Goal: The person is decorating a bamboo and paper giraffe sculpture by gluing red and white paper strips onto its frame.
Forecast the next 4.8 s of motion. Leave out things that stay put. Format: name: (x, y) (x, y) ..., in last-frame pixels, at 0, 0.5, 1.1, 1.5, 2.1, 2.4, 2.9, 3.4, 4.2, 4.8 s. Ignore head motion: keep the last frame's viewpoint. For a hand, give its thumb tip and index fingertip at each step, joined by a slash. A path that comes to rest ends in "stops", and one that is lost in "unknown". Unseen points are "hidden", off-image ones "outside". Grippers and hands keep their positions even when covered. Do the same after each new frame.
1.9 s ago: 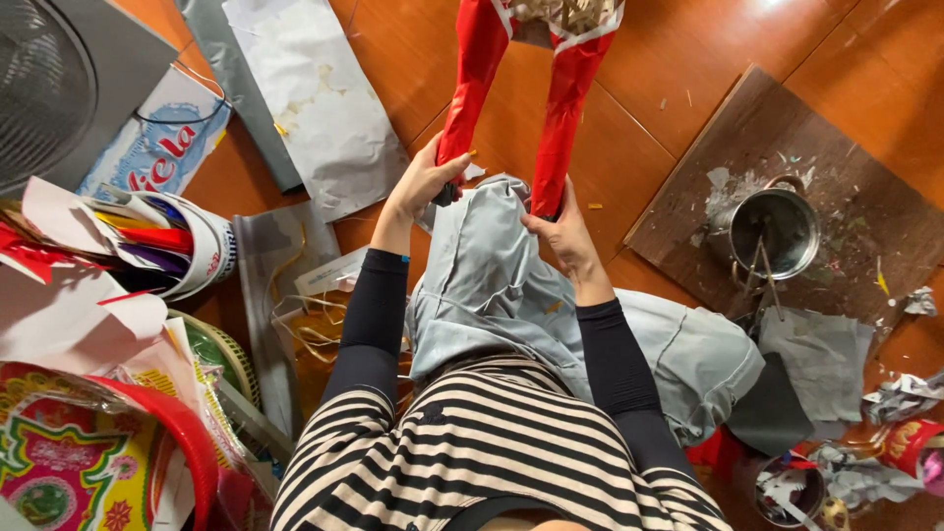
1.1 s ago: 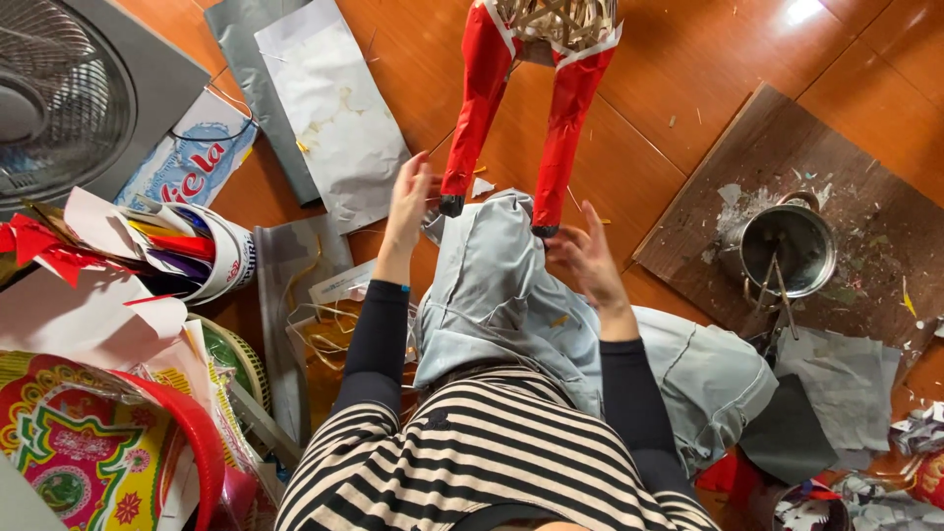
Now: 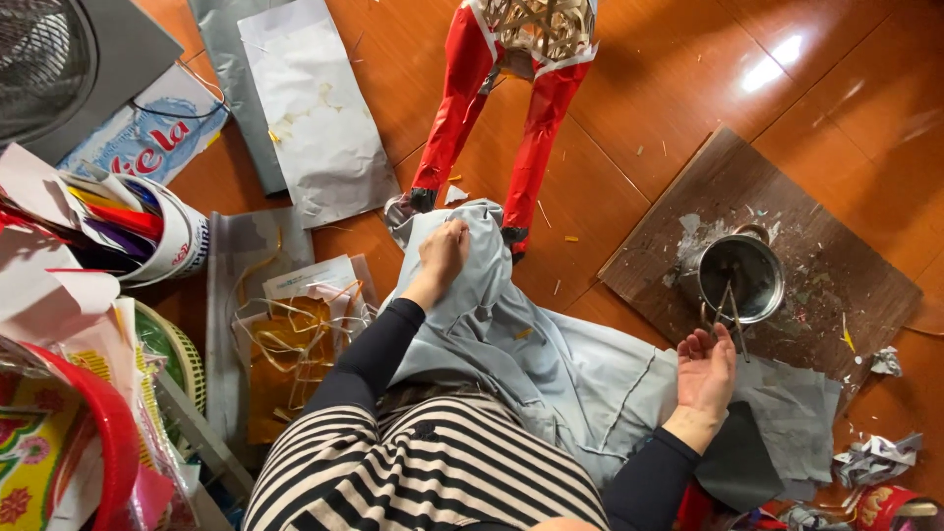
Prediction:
left hand: (465, 229)/(465, 230) (466, 205)/(464, 208) (466, 203)/(463, 207) (467, 202)/(462, 207) (466, 201)/(462, 205) (465, 201)/(463, 203) (466, 201)/(463, 204) (466, 201)/(463, 206) (456, 195)/(455, 196) (348, 264)/(350, 261)

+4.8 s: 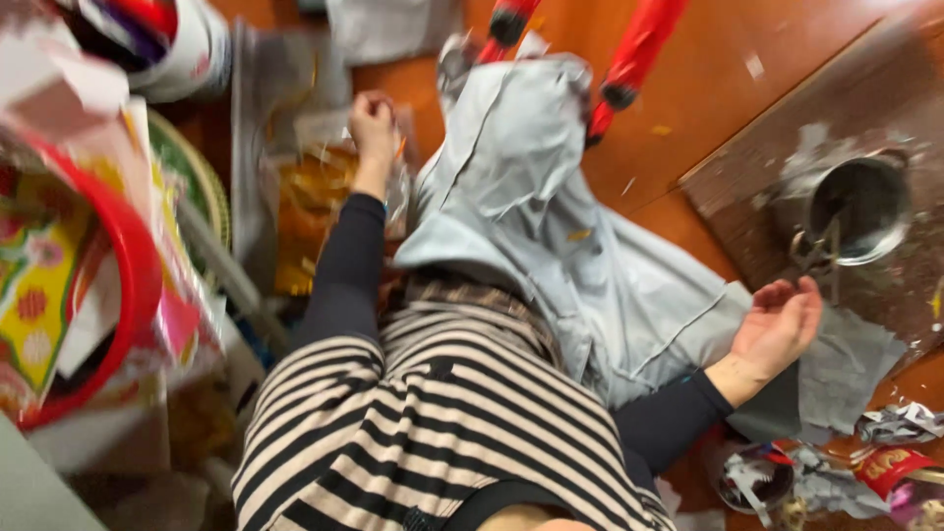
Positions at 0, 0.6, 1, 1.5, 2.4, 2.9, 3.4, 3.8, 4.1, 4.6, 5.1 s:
red and white paper strip with serrated edges: hidden hidden hidden (395, 98) (359, 132) (320, 81) (392, 32) (427, 75) (497, 154) (550, 194) (708, 226)
tangle of thin paper trimmings: (325, 184) (325, 184) (325, 184) (325, 184) (325, 184) (370, 146) (399, 149) (408, 155) (392, 174) (412, 189) (409, 160)
left hand: (384, 98)/(387, 96) (450, 112)/(446, 114) (543, 158)/(551, 152) (403, 110)/(395, 68) (375, 152)/(342, 125) (317, 54)/(278, 35) (395, 23)/outside (442, 68)/(415, 18) (514, 163)/(526, 115) (634, 251)/(664, 199) (562, 203)/(564, 190)
right hand: (804, 288)/(803, 275) (798, 279)/(803, 265) (804, 343)/(811, 329) (758, 349)/(770, 336) (679, 243)/(694, 226) (677, 247)/(692, 231) (682, 241)/(698, 225) (680, 243)/(694, 225) (621, 247)/(626, 213) (591, 219)/(623, 179) (758, 269)/(774, 241)

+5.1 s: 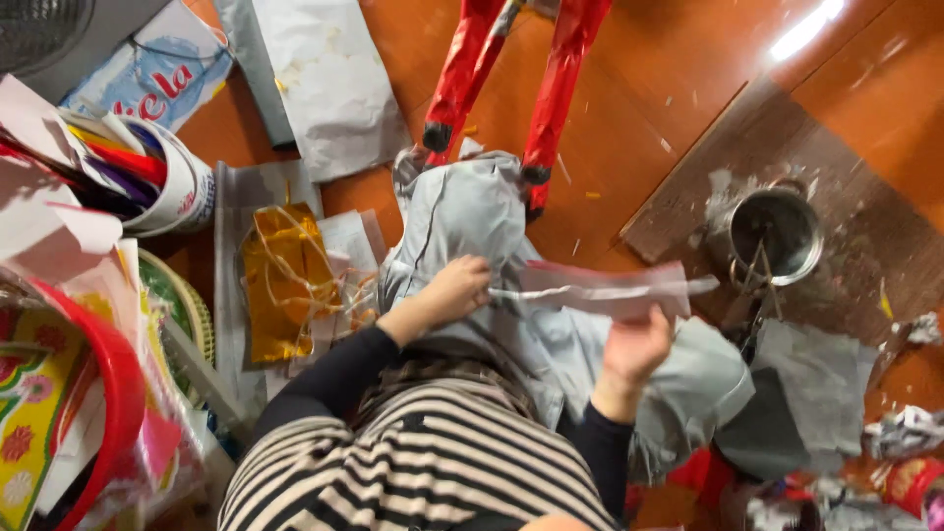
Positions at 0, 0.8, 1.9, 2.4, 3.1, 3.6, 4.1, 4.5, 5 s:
red and white paper strip with serrated edges: (608, 288) (658, 308) (604, 311) (548, 316) (521, 284) (512, 250) (497, 264) (502, 260) (534, 273)
tangle of thin paper trimmings: (332, 288) (309, 300) stops
left hand: (488, 297)/(486, 286) (261, 310)/(254, 314) (514, 266)/(519, 250) (559, 317)/(578, 289) (512, 215)/(543, 192) (486, 194)/(513, 191) (483, 209)/(510, 204) (475, 208)/(509, 206) (528, 270)/(545, 273)
right hand: (660, 314)/(663, 287) (697, 330)/(692, 306) (633, 312)/(629, 281) (576, 313)/(567, 290) (524, 316)/(518, 296) (519, 307)/(517, 282) (507, 324)/(503, 297) (568, 326)/(575, 284) (630, 259)/(655, 237)

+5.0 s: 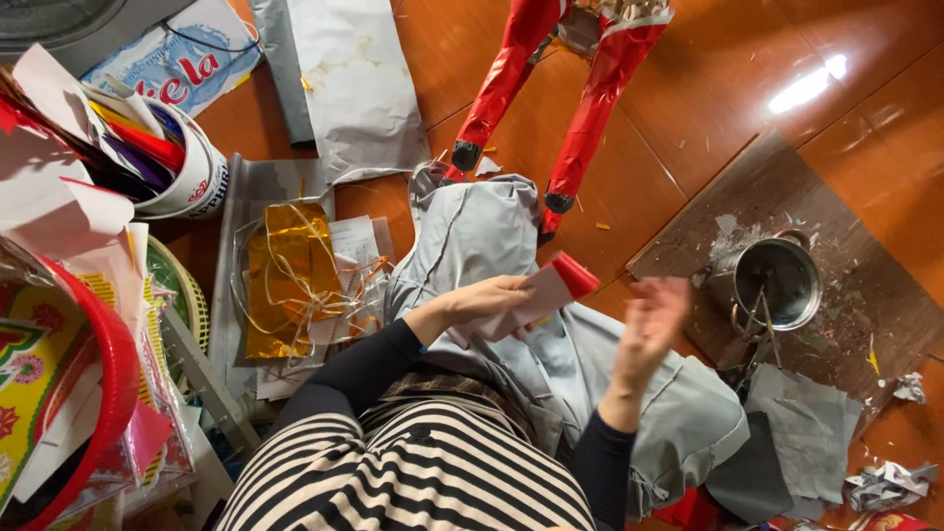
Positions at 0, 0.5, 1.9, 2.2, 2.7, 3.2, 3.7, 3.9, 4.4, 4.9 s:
red and white paper strip with serrated edges: (538, 295) (536, 300) (547, 232) (547, 264) (557, 264) (544, 328) (544, 296) (547, 283) (544, 304) (543, 300)
left hand: (533, 292)/(549, 296) (541, 296)/(559, 292) (533, 209)/(573, 205) (544, 225)/(577, 224) (548, 269)/(566, 262) (520, 279)/(566, 259) (523, 289)/(580, 267) (528, 279)/(576, 228) (526, 259)/(561, 245) (536, 259)/(558, 262)
right hand: (636, 296)/(663, 277) (569, 298)/(573, 295) (559, 286)/(565, 280) (572, 257)/(577, 249) (627, 276)/(586, 243) (672, 340)/(582, 310) (553, 293)/(576, 254) (546, 295)/(547, 276) stops

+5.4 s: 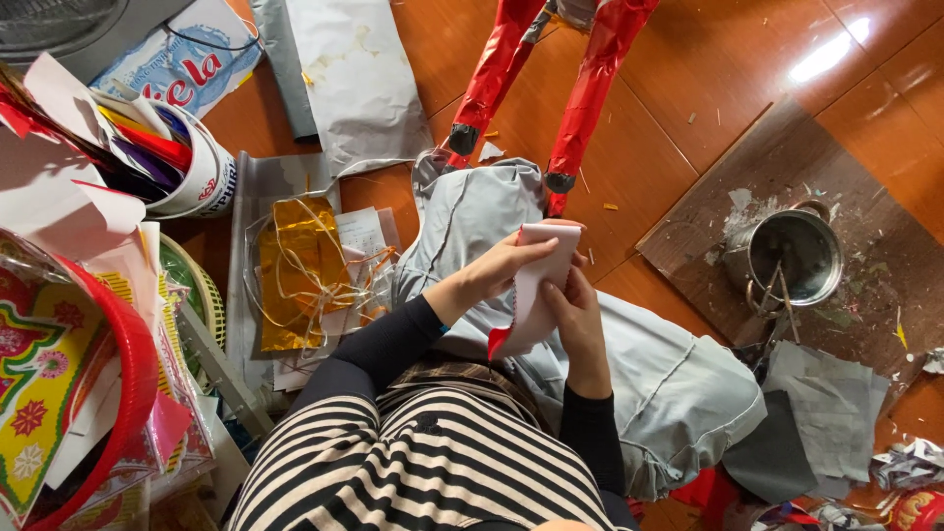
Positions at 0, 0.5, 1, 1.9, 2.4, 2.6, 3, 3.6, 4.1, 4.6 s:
red and white paper strip with serrated edges: (540, 283) (529, 287) (524, 276) (546, 198) (538, 188) (542, 195) (544, 211) (627, 276) (612, 257) (593, 242)
left hand: (552, 241)/(576, 235) (546, 235)/(565, 235) (536, 215)/(561, 210) (545, 204)/(573, 210) (534, 203)/(562, 207) (533, 209)/(556, 214) (535, 220)/(555, 227) (518, 308)/(527, 319) (524, 312)/(530, 328) (556, 229)/(587, 258)
right hand: (546, 284)/(546, 261) (531, 287)/(546, 248) (524, 291)/(527, 263) (551, 282)/(546, 280) (548, 281)/(563, 261) (538, 286)/(544, 262) (536, 305)/(539, 278) (828, 232)/(816, 224) (834, 187)/(809, 209) (583, 313)/(590, 305)

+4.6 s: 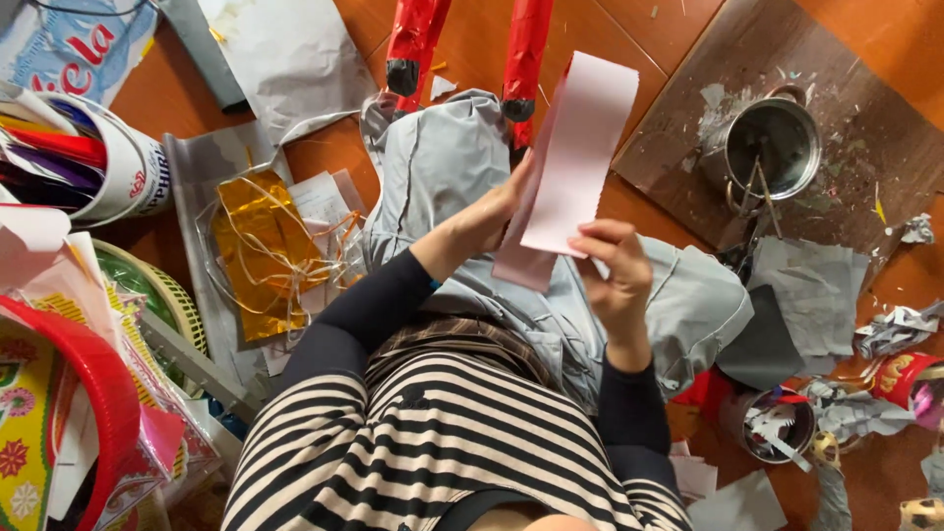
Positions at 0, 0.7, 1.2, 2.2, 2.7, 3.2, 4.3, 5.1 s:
red and white paper strip with serrated edges: (571, 165) (563, 173) (554, 188) (534, 229) (493, 217) (524, 234) (562, 279) (574, 287)
red-handled scissors: hidden hidden hidden (594, 439) (594, 439) (703, 430) (584, 332) (642, 280)
left hand: (528, 156)/(570, 180) (560, 162)/(580, 172) (558, 154)/(581, 161) (552, 145)/(581, 154) (512, 146)/(522, 160) (539, 204)/(545, 190) (560, 280)/(582, 261) (576, 292)/(601, 271)
right hand: (569, 252)/(574, 244) (559, 265)/(563, 256) (553, 267)/(549, 257) (514, 324)/(526, 336) (620, 454)/(626, 462) (671, 438)/(708, 430) (631, 372)/(553, 337) (597, 297)/(619, 281)

